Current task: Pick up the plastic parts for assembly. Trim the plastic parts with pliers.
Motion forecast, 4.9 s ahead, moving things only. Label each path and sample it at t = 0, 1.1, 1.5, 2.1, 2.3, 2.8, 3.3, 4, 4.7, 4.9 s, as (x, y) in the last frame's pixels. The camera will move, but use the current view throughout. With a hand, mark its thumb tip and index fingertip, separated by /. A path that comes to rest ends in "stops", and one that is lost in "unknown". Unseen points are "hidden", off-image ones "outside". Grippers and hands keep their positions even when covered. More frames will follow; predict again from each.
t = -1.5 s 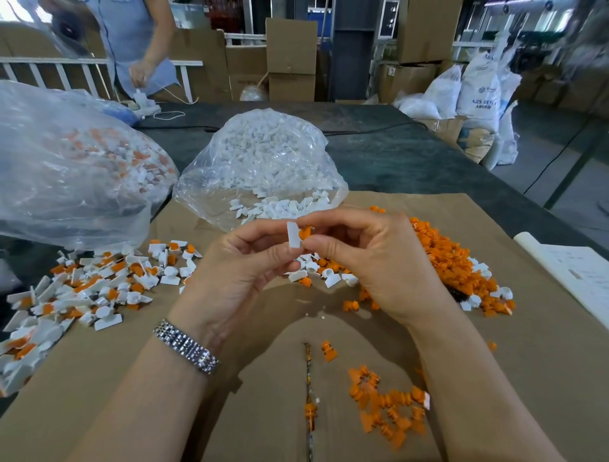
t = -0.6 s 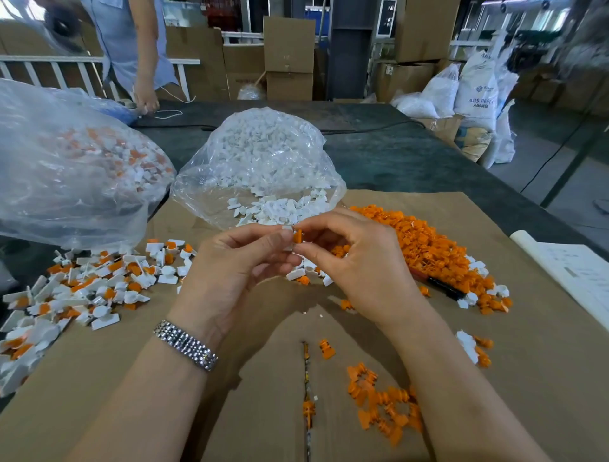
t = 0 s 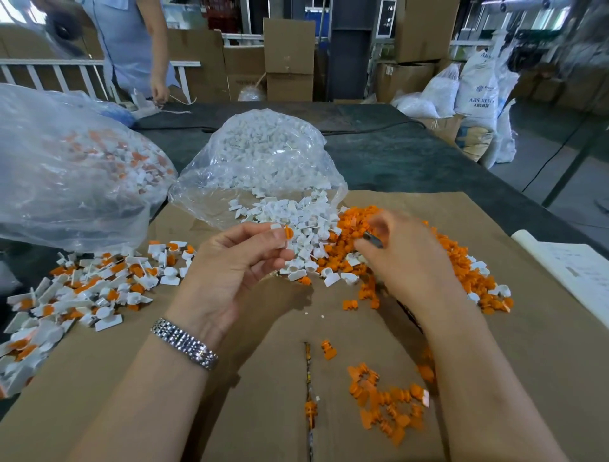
pliers with taped red and black handles: (374, 241) (314, 255) (313, 256) (351, 238) (370, 251) (441, 288) stops
white plastic tab: (278, 230) (269, 226) (270, 230) (274, 232) (271, 246) (191, 289) stops
orange plastic plug: (288, 232) (280, 227) (281, 229) (284, 230) (280, 245) (192, 280) stops
white plastic tab: hidden hidden hidden hidden hidden (272, 262) (276, 258) (299, 253) (307, 240) (311, 239)
orange plastic plug: hidden hidden hidden hidden hidden hidden hidden (304, 245) (315, 236) (318, 234)
left hand: (285, 235)/(282, 231) (280, 228)/(278, 227) (277, 232)/(277, 232) (271, 229)/(278, 231) (267, 236)/(273, 241) (281, 260)/(287, 256) (295, 257)/(297, 247) (299, 247)/(300, 244) (307, 248)/(305, 232) (310, 245)/(308, 228)
right hand: (353, 241)/(367, 229) (303, 264)/(310, 289) (289, 255)/(319, 288) (333, 240)/(352, 262) (358, 259)/(384, 254) (336, 308)/(340, 294) (336, 262)/(332, 266) (310, 246)/(310, 246) (308, 236)/(321, 245) (312, 232)/(321, 242)

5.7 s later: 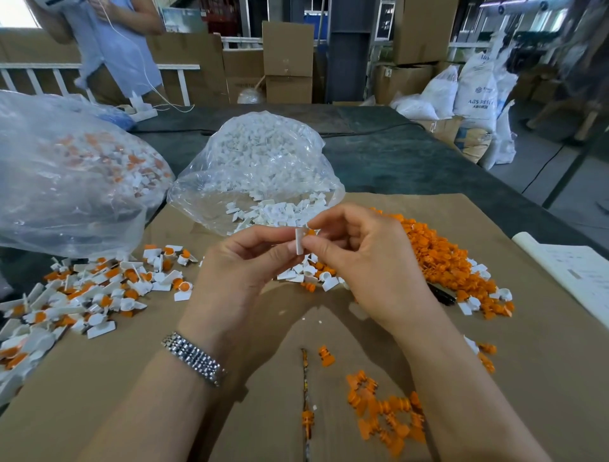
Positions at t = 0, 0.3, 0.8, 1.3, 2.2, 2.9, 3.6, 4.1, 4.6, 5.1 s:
pliers with taped red and black handles: (442, 294) (442, 294) (442, 294) (442, 294) (442, 294) (385, 304) (355, 235) (310, 263) (305, 266) (320, 250)
white plastic tab: (299, 241) (292, 235) (293, 240) (292, 243) (294, 253) (283, 246) (270, 239) (261, 231) (260, 239) (259, 242)
orange plastic plug: (311, 232) (303, 234) (302, 244) (298, 245) (300, 254) (290, 246) (277, 236) (269, 230) (269, 236) (264, 235)
left hand: (299, 244)/(298, 230) (288, 242)/(295, 236) (293, 244)/(292, 242) (291, 248)/(294, 245) (297, 258)/(292, 258) (288, 252)/(283, 253) (274, 239)/(272, 241) (265, 232)/(262, 235) (266, 242)/(263, 244) (253, 235)/(254, 241)
right hand: (304, 239)/(307, 226) (300, 245)/(305, 228) (297, 254)/(300, 240) (307, 243)/(302, 234) (309, 254)/(303, 245) (343, 248)/(351, 225) (353, 253)/(358, 264) (299, 276)/(304, 294) (287, 269)/(308, 297) (304, 254)/(324, 286)

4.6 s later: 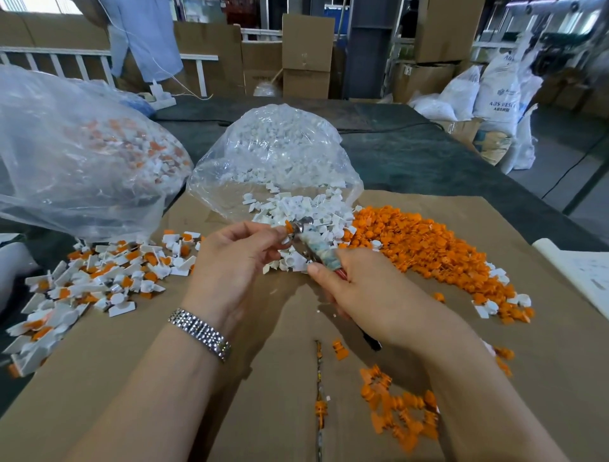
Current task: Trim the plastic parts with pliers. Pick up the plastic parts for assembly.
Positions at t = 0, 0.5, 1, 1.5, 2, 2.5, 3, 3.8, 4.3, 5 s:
pliers with taped red and black handles: (328, 258) (343, 243) (386, 251) (415, 264) (472, 291) stops
left hand: (285, 233)/(283, 235) (273, 225)/(274, 231) (268, 253)/(267, 251) (297, 251)/(295, 257) (293, 242)/(293, 243) (308, 258)/(314, 242) (305, 250)/(321, 237) (308, 249)/(319, 237) (312, 241)/(325, 233) (309, 243)/(321, 235)
right hand: (306, 261)/(326, 289) (324, 247)/(341, 280) (369, 263)/(401, 248) (346, 268)/(357, 259) (314, 285)/(318, 275) (336, 240)/(328, 233) (330, 236)/(326, 235) (324, 237)/(322, 236) (324, 231)/(327, 236) (321, 247)/(320, 231)

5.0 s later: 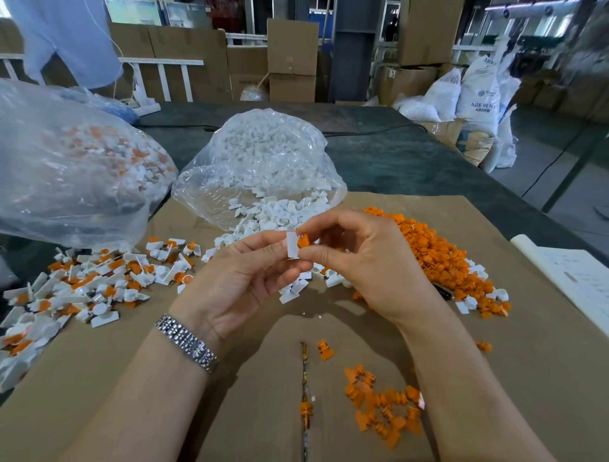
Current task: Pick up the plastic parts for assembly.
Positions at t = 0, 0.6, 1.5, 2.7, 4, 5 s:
white plastic tab: (292, 245) (294, 240) (293, 238) (289, 233) (293, 235) (286, 233)
orange plastic plug: (304, 241) (303, 244) (300, 240) (295, 233) (300, 230) (296, 228)
left hand: (290, 246)/(302, 238) (296, 247)/(295, 245) (298, 241)/(292, 241) (291, 240)/(288, 240) (292, 237)/(295, 226) (284, 235)/(293, 224)
right hand: (303, 250)/(302, 234) (303, 253)/(303, 240) (309, 238)/(307, 232) (294, 246)/(295, 226) (303, 234)/(306, 220) (301, 236)/(302, 241)

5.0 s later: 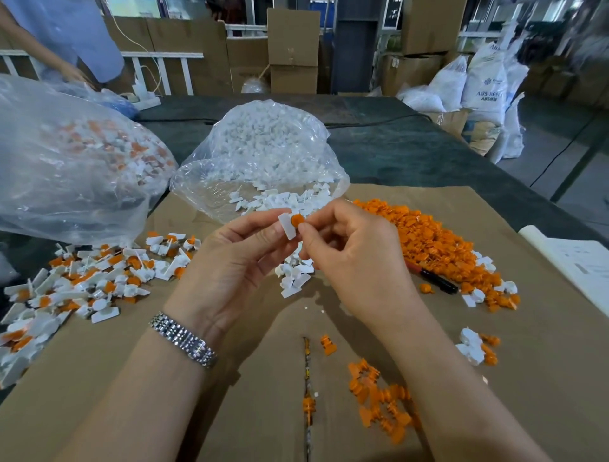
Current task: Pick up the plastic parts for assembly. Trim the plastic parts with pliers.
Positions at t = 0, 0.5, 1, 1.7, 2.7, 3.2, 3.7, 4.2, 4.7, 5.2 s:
pliers with taped red and black handles: (430, 276) (430, 276) (430, 276) (430, 276) (430, 276) (371, 247) (324, 248) (315, 251) (309, 252) (379, 231)
white plastic tab: (286, 226) (285, 222) (289, 230) (285, 239) (287, 240) (282, 241) (266, 218) (273, 224) (274, 231) hidden
orange plastic plug: (297, 220) (297, 224) (298, 230) (295, 240) (295, 242) (288, 236) (273, 216) (282, 224) (280, 228) hidden
left hand: (285, 228)/(293, 216) (285, 234)/(297, 223) (287, 224)/(293, 233) (290, 245)/(288, 245) (292, 245)/(290, 245) (284, 237)/(282, 237) (271, 219)/(270, 216) (279, 226)/(279, 227) (274, 228)/(275, 231) (213, 235)/(210, 222)
right hand: (302, 228)/(303, 234) (296, 236)/(293, 207) (298, 239)/(294, 219) (294, 246)/(288, 230) (296, 251)/(296, 229) (362, 265)/(389, 264) (310, 260)/(318, 282) (294, 257)/(317, 284) (287, 253)/(317, 286) (362, 236)/(387, 245)

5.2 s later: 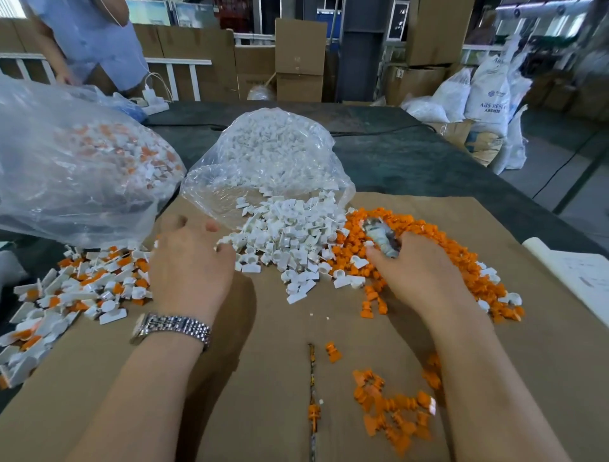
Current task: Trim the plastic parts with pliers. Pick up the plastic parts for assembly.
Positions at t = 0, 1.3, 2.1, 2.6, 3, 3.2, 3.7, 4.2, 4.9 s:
pliers with taped red and black handles: (384, 240) (450, 299) (450, 299) (450, 299) (450, 299) (450, 299) (450, 299) (450, 299) (379, 269)
white plastic tab: hidden (299, 253) (313, 266) (310, 253) (310, 248) (302, 239) (300, 240) (304, 238) (290, 244)
orange plastic plug: hidden (332, 262) (321, 260) (317, 250) (317, 245) (313, 235) (312, 238) (314, 239) (300, 245)
left hand: (221, 240)/(219, 227) (295, 265)/(300, 250) (305, 281)/(313, 258) (310, 258)/(314, 246) (308, 255)/(314, 243) (300, 250)/(311, 236) (297, 252)/(311, 236) (307, 246)/(305, 244) (297, 249)/(293, 249)
right hand: (368, 245)/(392, 253) (331, 252)/(332, 250) (321, 263)/(315, 255) (320, 245)/(325, 234) (320, 244)/(322, 239) (316, 252)/(313, 214) (317, 248)/(308, 227) (313, 252)/(312, 236) (364, 278)/(400, 269)

